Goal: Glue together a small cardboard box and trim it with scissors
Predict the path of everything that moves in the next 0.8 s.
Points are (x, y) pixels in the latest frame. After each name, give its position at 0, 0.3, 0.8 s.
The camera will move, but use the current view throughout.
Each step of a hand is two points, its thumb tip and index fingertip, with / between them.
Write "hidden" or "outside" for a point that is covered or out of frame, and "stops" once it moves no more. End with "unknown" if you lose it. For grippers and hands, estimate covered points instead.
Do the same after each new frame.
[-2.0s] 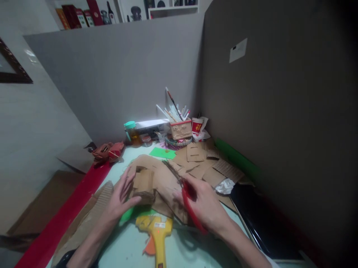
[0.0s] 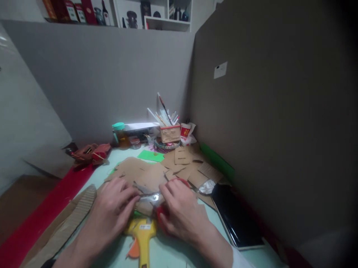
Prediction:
red-handled scissors: (157, 199) (161, 195) (178, 188)
small cardboard box: (128, 203) (123, 202) (122, 197)
left hand: (138, 195)/(141, 199) (122, 185)/(121, 188) (144, 218)/(145, 223)
right hand: (165, 209)/(161, 196) (165, 208)/(160, 191) (166, 190)/(164, 186)

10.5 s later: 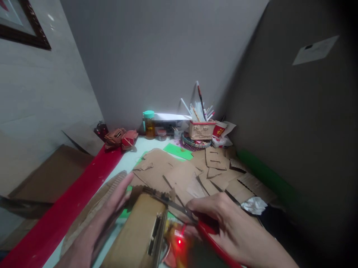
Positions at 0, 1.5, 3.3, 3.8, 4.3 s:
red-handled scissors: (197, 220) (189, 223) (192, 232) (186, 230) (200, 197)
small cardboard box: (142, 231) hidden (145, 260) (152, 256) (142, 239)
right hand: (194, 228)/(209, 235) (172, 247)/(191, 238) (191, 233)/(195, 246) (194, 234)/(191, 241) (198, 198)/(205, 208)

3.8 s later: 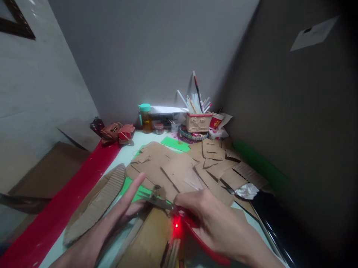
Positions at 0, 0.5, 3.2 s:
red-handled scissors: (182, 214) (195, 184) (218, 193)
small cardboard box: (150, 238) (140, 223) (141, 183)
left hand: (138, 195)/(143, 173) (128, 263)/(123, 168) (112, 242)/(122, 230)
right hand: (189, 218)/(187, 224) (194, 186)/(200, 194) (216, 181)/(196, 201)

